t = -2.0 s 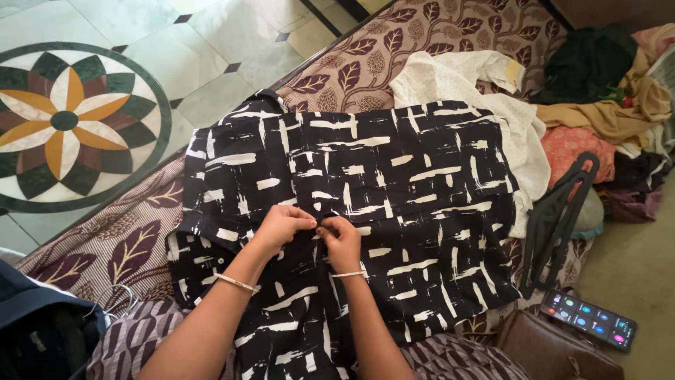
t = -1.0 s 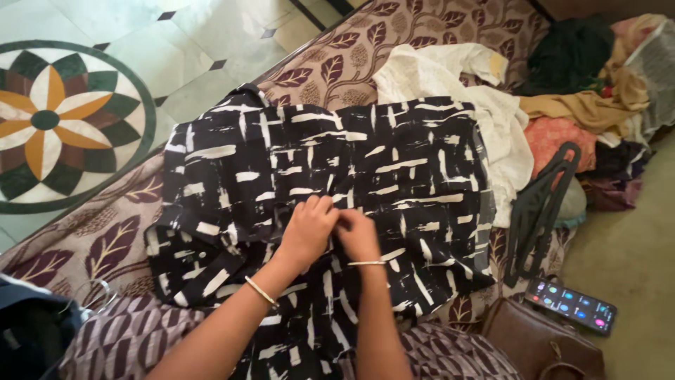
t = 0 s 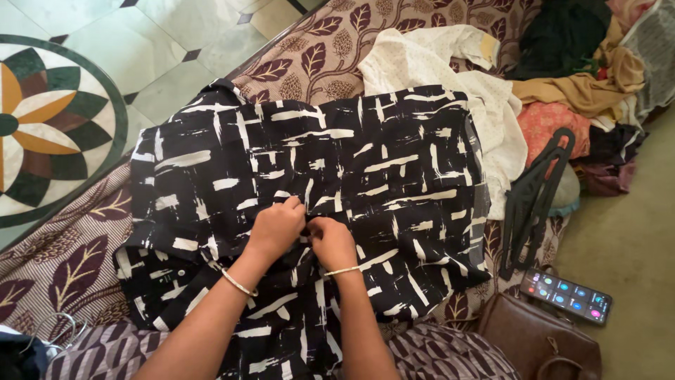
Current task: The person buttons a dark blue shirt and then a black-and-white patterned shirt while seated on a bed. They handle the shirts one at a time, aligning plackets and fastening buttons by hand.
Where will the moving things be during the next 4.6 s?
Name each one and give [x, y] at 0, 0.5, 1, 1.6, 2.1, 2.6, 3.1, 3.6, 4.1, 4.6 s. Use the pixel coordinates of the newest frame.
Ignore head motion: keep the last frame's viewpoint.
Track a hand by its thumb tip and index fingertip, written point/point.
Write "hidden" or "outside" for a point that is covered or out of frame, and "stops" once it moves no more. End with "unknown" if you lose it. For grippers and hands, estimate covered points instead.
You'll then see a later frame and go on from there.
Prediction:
black-and-white patterned shirt: [304, 201] [302, 203] [304, 203] [294, 211] [291, 206] [297, 208] [292, 207] [287, 218] [289, 208] [291, 213]
left hand: [299, 216]/[297, 217] [310, 219]/[306, 216] [288, 201]/[283, 202] [328, 211]/[327, 213] [331, 204]/[330, 205] [336, 210]/[332, 209] [335, 207]/[331, 206] [362, 200]/[365, 193] [378, 192]/[377, 193] [382, 189]/[379, 187]
right hand: [313, 234]/[310, 226] [318, 222]/[319, 216] [334, 254]/[335, 242] [338, 234]/[341, 225] [333, 222]/[336, 212] [344, 215]/[345, 213] [341, 215]/[341, 214] [402, 207]/[403, 202] [387, 207]/[386, 198] [386, 207]/[391, 195]

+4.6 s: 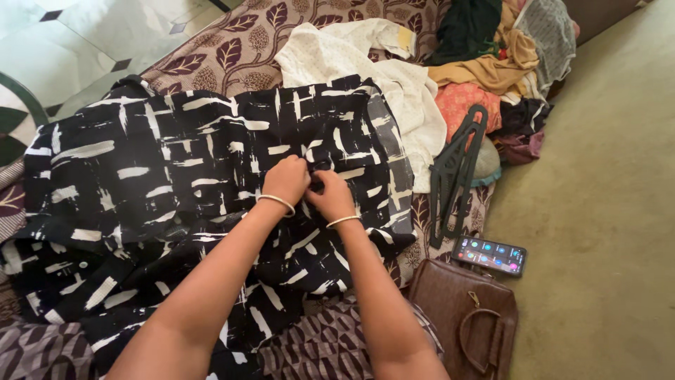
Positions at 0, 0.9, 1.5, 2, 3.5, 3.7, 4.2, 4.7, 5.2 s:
left hand: [305, 172]/[302, 170] [287, 170]/[286, 164] [308, 167]/[311, 161] [314, 159]/[314, 159] [334, 164]/[334, 163] [344, 159]/[340, 156] [338, 155]/[331, 154] [338, 161]/[335, 158] [338, 122]/[335, 121]
right hand: [308, 187]/[313, 175] [312, 202]/[305, 193] [330, 197]/[329, 189] [327, 185]/[327, 179] [348, 170]/[344, 171] [352, 162]/[350, 161] [346, 162]/[347, 158] [351, 161]/[351, 155] [396, 198]/[398, 194]

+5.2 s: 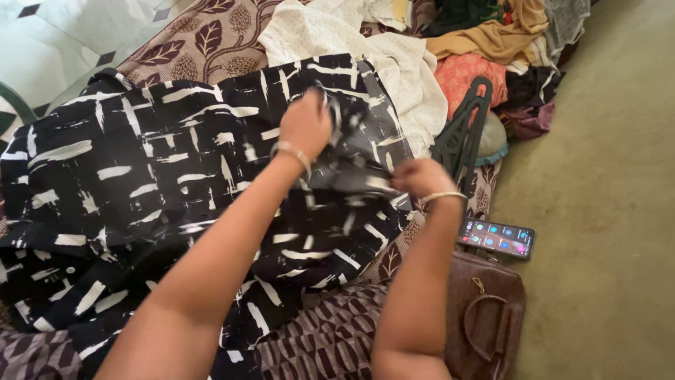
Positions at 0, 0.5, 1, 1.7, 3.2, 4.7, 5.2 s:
black-and-white patterned shirt: [200, 192] [219, 188] [217, 209] [219, 249] [209, 220] [222, 213] [215, 217]
black hanger with metal hook: [462, 137] [462, 137] [462, 156] [357, 204] outside outside [14, 289]
left hand: [326, 108]/[322, 107] [308, 195]/[298, 191] [199, 289]/[181, 246] outside outside outside/[2, 230] outside
right hand: [393, 184]/[394, 180] [449, 191]/[456, 183] [432, 204]/[455, 199] [398, 213]/[407, 215] outside/[349, 354] [143, 263]/[142, 257] [156, 294]/[184, 274]

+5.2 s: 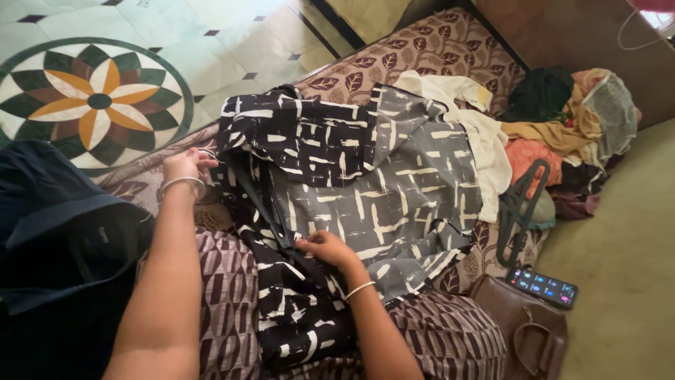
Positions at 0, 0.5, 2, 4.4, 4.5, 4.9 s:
black-and-white patterned shirt: [337, 206] [338, 206] [333, 206] hidden [295, 198] [307, 198]
left hand: [194, 148]/[205, 155] [196, 148]/[213, 153] [255, 194]/[186, 178] unknown
right hand: [298, 244]/[309, 240] [301, 266]/[293, 257] [445, 244]/[447, 241] [482, 265]/[494, 268] [479, 257]/[492, 259] [444, 235]/[455, 231]

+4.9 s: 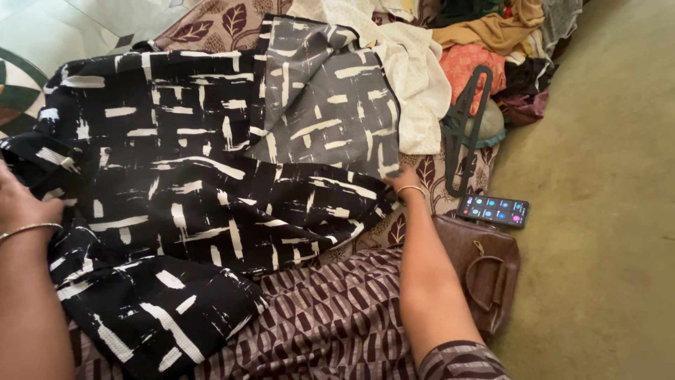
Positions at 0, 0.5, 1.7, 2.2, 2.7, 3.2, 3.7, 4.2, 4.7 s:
black-and-white patterned shirt: [200, 179] [209, 183] [207, 176] [213, 177] [207, 173] [214, 169] [214, 177] [212, 175] [214, 169]
left hand: [55, 203]/outside [46, 197]/outside [39, 187]/outside [35, 176]/[42, 166] outside/[8, 177] [13, 171]/[16, 161] [46, 163]/[41, 155] [94, 185]/[100, 183] [72, 139]/[55, 142]
right hand: [383, 179]/[396, 171] [416, 204]/[418, 200] [405, 146]/[406, 147] [414, 154]/[413, 147] [398, 224]/[403, 212] [413, 162]/[419, 160] [380, 137]/[377, 128] [103, 206]/[102, 167] [123, 206]/[110, 192]

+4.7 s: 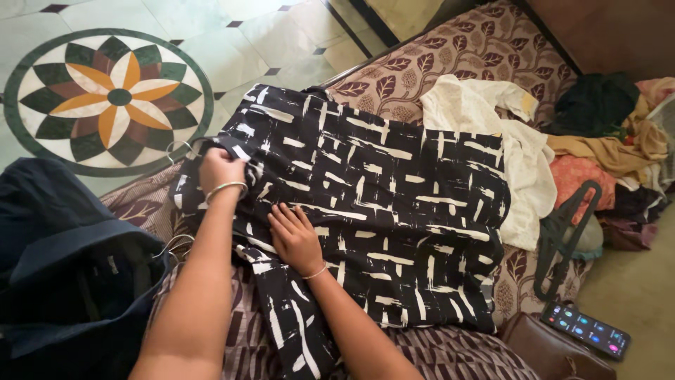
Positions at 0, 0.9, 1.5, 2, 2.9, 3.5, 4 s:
left hand: [244, 159]/[230, 158] [253, 185]/[228, 170] [215, 184]/[210, 179] [223, 183]/[217, 178] [238, 175]/[217, 167] [266, 191]/[270, 193] [269, 186]/[272, 197]
right hand: [274, 229]/[270, 214] [278, 226]/[272, 213] [288, 217]/[286, 205] [317, 205]/[339, 187] [321, 221]/[346, 207] [322, 217]/[330, 205] [274, 186]/[276, 178]

